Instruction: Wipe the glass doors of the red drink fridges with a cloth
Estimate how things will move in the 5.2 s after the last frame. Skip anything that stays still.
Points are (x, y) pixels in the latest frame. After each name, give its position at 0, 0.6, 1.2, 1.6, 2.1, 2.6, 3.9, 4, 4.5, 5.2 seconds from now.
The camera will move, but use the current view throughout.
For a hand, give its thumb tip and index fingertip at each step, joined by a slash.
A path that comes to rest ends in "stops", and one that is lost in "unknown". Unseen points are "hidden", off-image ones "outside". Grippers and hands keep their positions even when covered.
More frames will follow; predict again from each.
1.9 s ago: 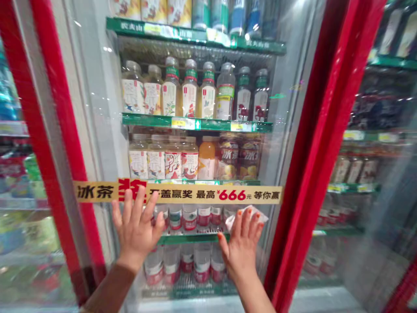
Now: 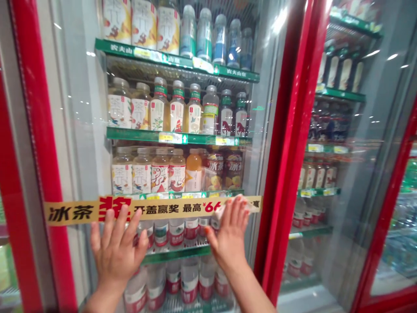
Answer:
white cleaning cloth: (235, 210) (200, 238) (228, 239) (188, 261) (130, 235) (210, 225) (240, 261) (243, 256) (248, 200) (233, 191)
left hand: (143, 229)/(139, 213) (141, 233)/(136, 216) (139, 263)/(128, 247) (135, 266)/(127, 250) (131, 275)/(102, 271) (132, 275)/(100, 272) (149, 258)/(145, 243) stops
right hand: (204, 225)/(227, 203) (180, 261)/(195, 228) (206, 257)/(215, 227) (165, 299)/(159, 264) (96, 283)/(102, 236) (190, 241)/(202, 214) (221, 262)/(239, 243) (222, 257)/(241, 239) (213, 217)/(233, 197) (208, 209)/(226, 186)

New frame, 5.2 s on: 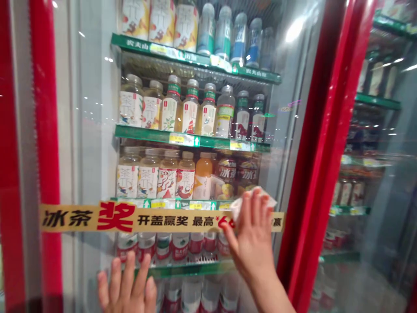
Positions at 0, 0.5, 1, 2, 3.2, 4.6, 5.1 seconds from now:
white cleaning cloth: (253, 205) (214, 201) (159, 183) (191, 161) (263, 250) (141, 300) (149, 309)
left hand: (150, 275)/(148, 260) (149, 275)/(147, 260) (147, 276)/(144, 262) (144, 252)/(132, 235) (140, 259)/(132, 243) outside/(148, 277) outside/(165, 286)
right hand: (221, 223)/(245, 198) (189, 227)/(212, 193) (134, 220)/(155, 170) (152, 188)/(179, 149) (221, 258)/(254, 243) (246, 268)/(254, 254) (245, 271)/(254, 253)

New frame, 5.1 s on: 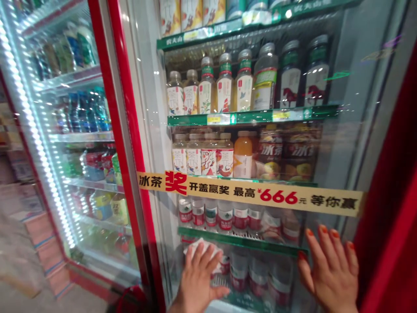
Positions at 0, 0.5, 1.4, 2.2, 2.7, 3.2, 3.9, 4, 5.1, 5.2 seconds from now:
white cleaning cloth: (203, 256) (208, 232) (207, 254) (216, 218) (189, 230) (209, 273) (184, 275) (186, 276) (202, 293) (201, 296)
left hand: (225, 274)/(214, 243) (225, 254)/(218, 215) (231, 271)/(224, 242) (243, 249)/(227, 214) (212, 245)/(194, 223) (230, 289)/(211, 266) (207, 284)/(187, 271) unknown

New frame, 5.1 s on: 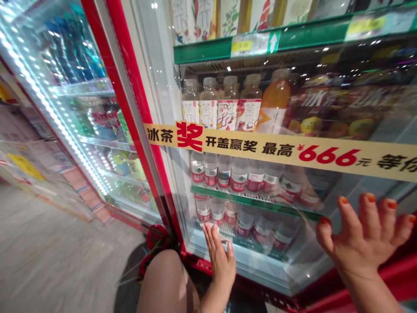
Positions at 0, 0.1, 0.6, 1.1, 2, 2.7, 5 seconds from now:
white cleaning cloth: (214, 236) (213, 238) (218, 232) (238, 215) (216, 158) (174, 146) (277, 169)
left hand: (224, 244)/(212, 227) (225, 244)/(212, 228) (238, 249)/(222, 229) (253, 232)/(237, 203) (242, 176)/(221, 145) (208, 162)/(193, 133) unknown

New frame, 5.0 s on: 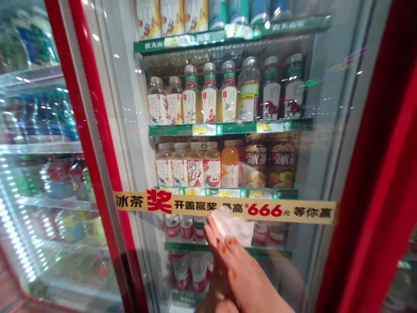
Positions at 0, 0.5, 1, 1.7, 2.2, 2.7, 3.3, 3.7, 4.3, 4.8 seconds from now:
white cleaning cloth: (233, 229) (250, 221) (259, 226) (248, 192) (243, 277) (294, 311) (266, 287) (237, 300) (276, 265) (259, 297)
right hand: (230, 304)/(228, 253) (235, 249)/(247, 213) (232, 257)/(246, 208) (208, 229)/(238, 189) (222, 277)/(238, 262) (263, 302)/(292, 292) (237, 293)/(246, 270) (216, 312)/(213, 282) (250, 271)/(259, 249) (236, 302)/(237, 278)

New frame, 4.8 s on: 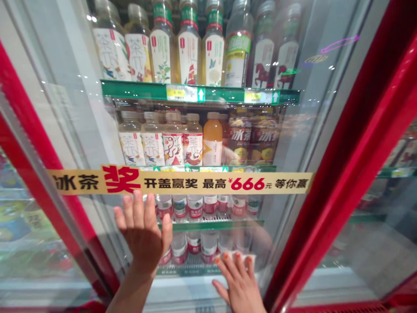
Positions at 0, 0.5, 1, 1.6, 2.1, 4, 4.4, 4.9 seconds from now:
white cleaning cloth: (235, 262) (236, 221) (249, 224) (287, 207) (247, 191) (225, 235) (246, 211) (215, 236)
left hand: (166, 214)/(150, 199) (161, 215)/(150, 200) (156, 230)/(146, 219) (158, 239)/(146, 230) (158, 241)/(137, 234) (151, 259)/(135, 251) (159, 210)/(144, 196) (163, 214)/(148, 199)
right hand: (214, 269)/(216, 249) (214, 234)/(220, 211) (223, 229)/(231, 210) (249, 220)/(277, 207) (215, 209)/(221, 186) (220, 238)/(208, 226) (225, 216)/(224, 192) (198, 252)/(198, 221)

